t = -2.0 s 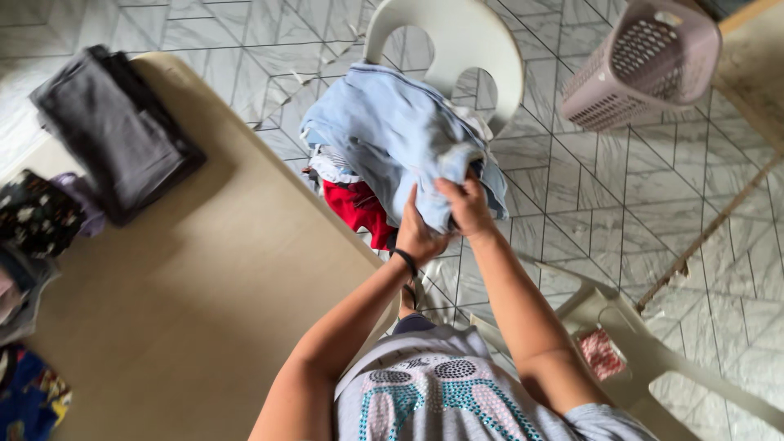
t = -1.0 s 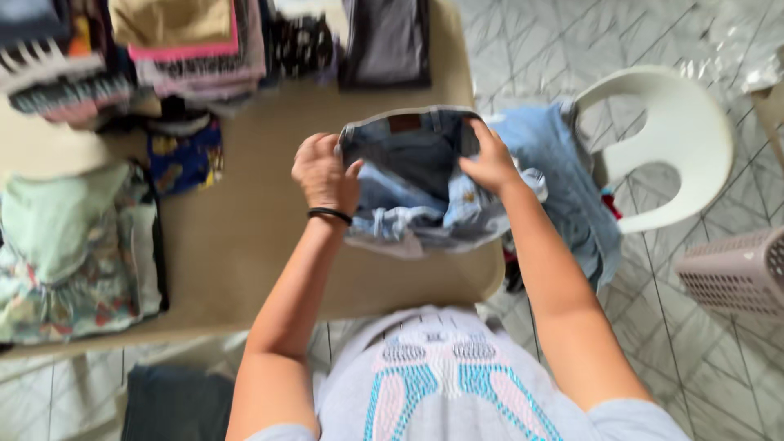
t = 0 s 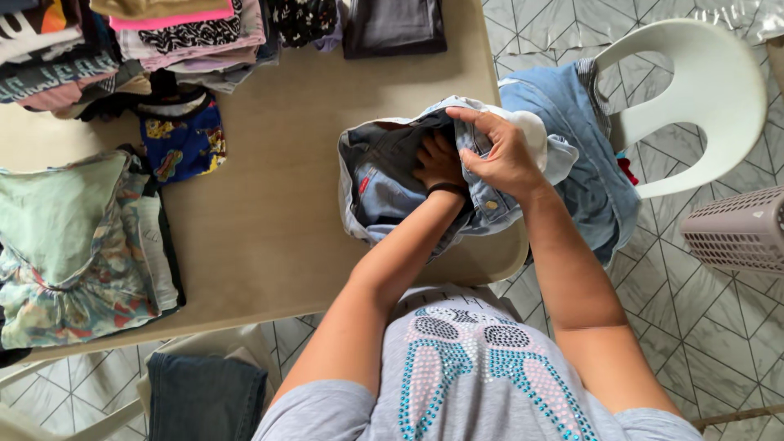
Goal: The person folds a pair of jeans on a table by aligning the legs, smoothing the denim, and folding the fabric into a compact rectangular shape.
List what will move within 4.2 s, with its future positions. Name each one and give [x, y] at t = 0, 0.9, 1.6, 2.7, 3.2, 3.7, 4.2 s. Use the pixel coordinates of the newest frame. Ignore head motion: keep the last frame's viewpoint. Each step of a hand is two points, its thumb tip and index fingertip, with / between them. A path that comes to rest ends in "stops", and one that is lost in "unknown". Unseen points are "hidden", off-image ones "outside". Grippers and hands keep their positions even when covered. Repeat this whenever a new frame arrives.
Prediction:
light blue jeans: [435, 172] [471, 176] [460, 198] [448, 206] [424, 140] [381, 153] [411, 175]
left hand: [452, 154]/[433, 136] [443, 139]/[432, 147] [392, 110]/[367, 109] [463, 195]/[466, 190] [350, 128]/[349, 113] [364, 127]/[356, 121] [405, 162]/[388, 158]
right hand: [463, 153]/[450, 114] [545, 114]/[553, 100] [505, 218]/[516, 225] [515, 163]/[509, 154] [484, 181]/[490, 163] [443, 210]/[459, 187] [441, 150]/[441, 116]

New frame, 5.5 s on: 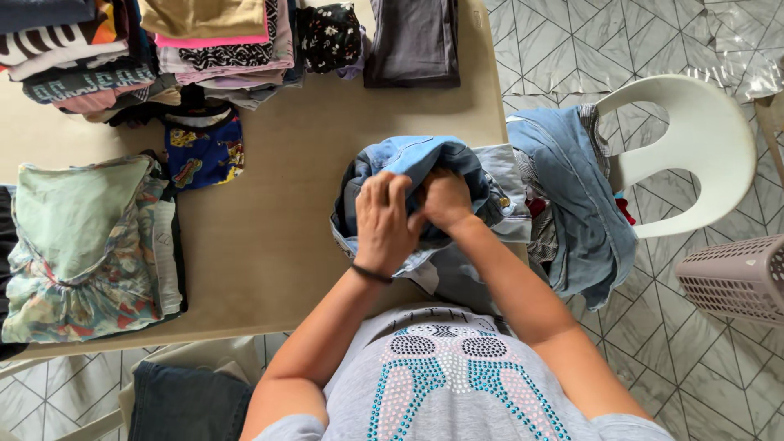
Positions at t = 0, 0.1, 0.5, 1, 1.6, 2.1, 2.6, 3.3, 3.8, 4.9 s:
light blue jeans: [429, 202] [429, 208] [433, 213] [437, 200] [442, 214] [453, 220] [452, 215] [462, 211] [462, 197] [457, 207]
left hand: [425, 217]/[407, 189] [408, 190]/[395, 169] [409, 141]/[403, 135] [441, 243]/[438, 240] [458, 252]/[456, 243] [462, 261]/[452, 251] [458, 212]/[463, 203] [437, 160]/[429, 145] [425, 119]/[432, 126] [453, 184]/[464, 180]
right hand: [416, 185]/[420, 177] [422, 192]/[419, 184] [477, 211]/[456, 208] [538, 147]/[523, 157] [468, 202]/[462, 199] [486, 210]/[487, 207] [465, 191]/[465, 190] [507, 162]/[513, 161] [468, 196]/[457, 178] [478, 185]/[483, 182]

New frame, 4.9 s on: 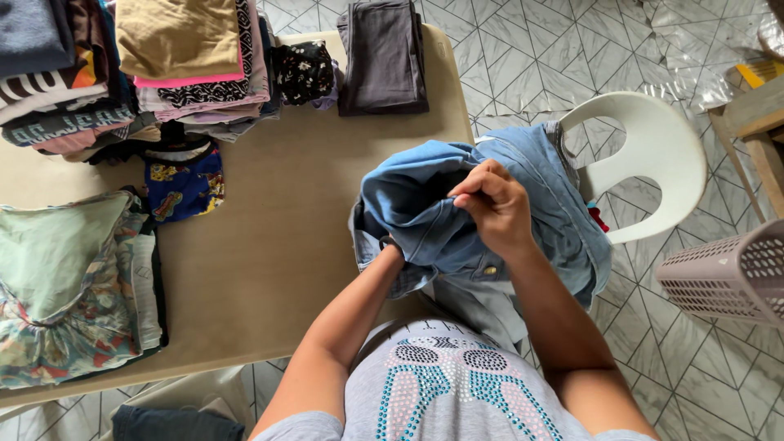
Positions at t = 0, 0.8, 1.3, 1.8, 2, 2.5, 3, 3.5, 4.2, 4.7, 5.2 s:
light blue jeans: [435, 220] [419, 221] [425, 225] [422, 234] [422, 232] [460, 198] [457, 209] [433, 216] [452, 222] [455, 226] [442, 218]
left hand: [431, 199]/[441, 194] [389, 174]/[387, 170] [414, 227]/[423, 217] [388, 244]/[398, 212] [389, 231]/[403, 207] [286, 179]/[282, 172] [356, 190]/[360, 182] [302, 190]/[297, 185] [389, 251]/[404, 227] [363, 213]/[374, 188] [364, 206]/[354, 208]
right hand: [450, 198]/[455, 194] [437, 230]/[443, 232] [411, 249]/[415, 248] [482, 223]/[492, 213] [476, 231]/[485, 216] [582, 197]/[579, 195] [525, 134]/[509, 133] [438, 209]/[444, 202] [401, 209]/[393, 172] [398, 199]/[387, 199] [461, 208]/[464, 207]

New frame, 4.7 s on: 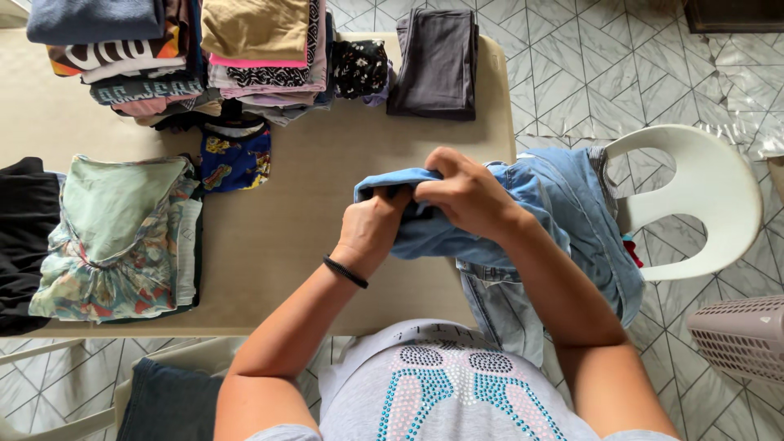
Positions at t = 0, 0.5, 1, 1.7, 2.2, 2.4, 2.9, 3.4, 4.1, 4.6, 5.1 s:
light blue jeans: [484, 233] [470, 225] [483, 216] [503, 220] [487, 212] [499, 225] [489, 223] [504, 233] [510, 230] [500, 205] [514, 222]
left hand: [395, 209]/[409, 185] [397, 201]/[388, 201] [381, 192]/[361, 190] [398, 185]/[395, 185] [418, 195]/[419, 189] [437, 214]/[435, 196] [415, 224]/[426, 219] [433, 234]/[449, 228] [432, 211]/[414, 204] [379, 160]/[380, 166] [413, 168]/[408, 177]
right hand: [433, 199]/[423, 197] [489, 219]/[491, 218] [569, 184]/[570, 196] [441, 200]/[449, 198] [484, 179]/[492, 187] [466, 175]/[476, 187] [496, 171]/[499, 181] [445, 200]/[451, 202] [446, 163]/[452, 162] [454, 228]/[452, 226] [453, 193]/[465, 171]

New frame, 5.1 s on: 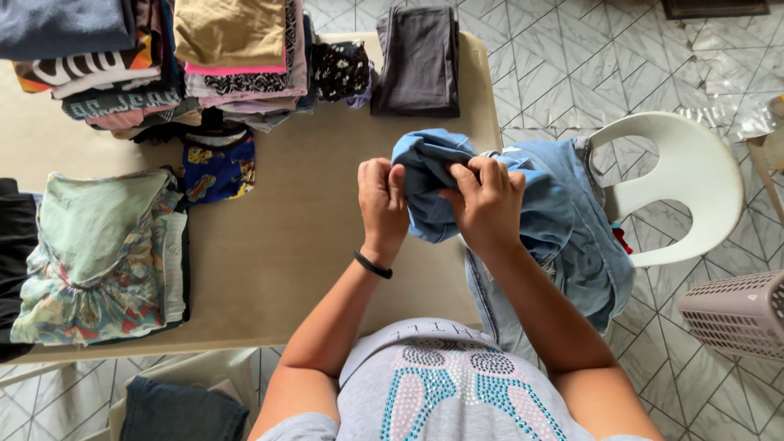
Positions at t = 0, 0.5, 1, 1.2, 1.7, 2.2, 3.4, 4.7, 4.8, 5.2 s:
left hand: [398, 164]/[393, 174] [414, 210]/[394, 181] [410, 186]/[419, 171] [408, 186]/[410, 181] [383, 200]/[385, 199] [380, 206]/[381, 209] [370, 238]/[370, 232] [371, 206]/[375, 205] [365, 203]/[369, 201] [410, 207]/[417, 196]
right hand: [440, 188]/[451, 165] [474, 158]/[472, 170] [443, 167]/[446, 179] [447, 168]/[442, 178] [452, 203]/[460, 188] [460, 198]/[466, 192] [479, 192]/[484, 192] [457, 185]/[466, 187] [475, 177]/[482, 182] [450, 190]/[460, 193]

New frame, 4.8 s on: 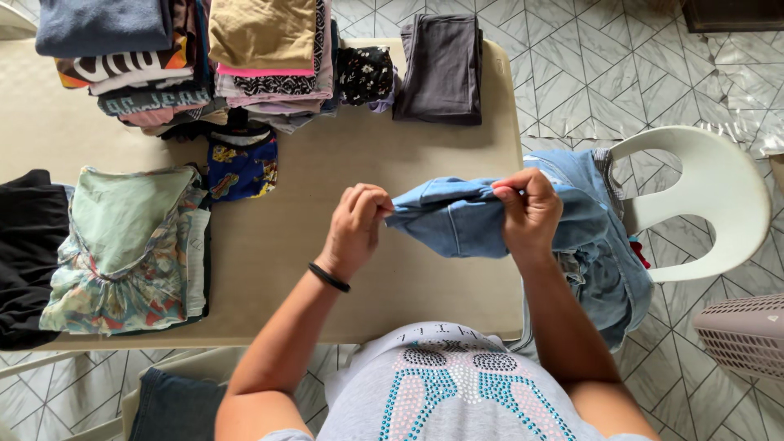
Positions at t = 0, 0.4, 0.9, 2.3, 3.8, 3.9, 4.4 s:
light blue jeans: [514, 223] [521, 233] [522, 246] [509, 248] [421, 220] [414, 211] [447, 246]
left hand: [382, 206]/[387, 203] [427, 211]/[434, 201] [425, 247]/[437, 230] [423, 202]/[400, 175] [370, 204]/[346, 197] [363, 205]/[346, 197] [314, 243]/[295, 246]
right hand: [492, 183]/[499, 189] [467, 196]/[477, 198] [455, 199]/[465, 199] [464, 186]/[469, 186] [355, 125]/[370, 127] [358, 97]/[367, 105] [403, 227]/[404, 193]

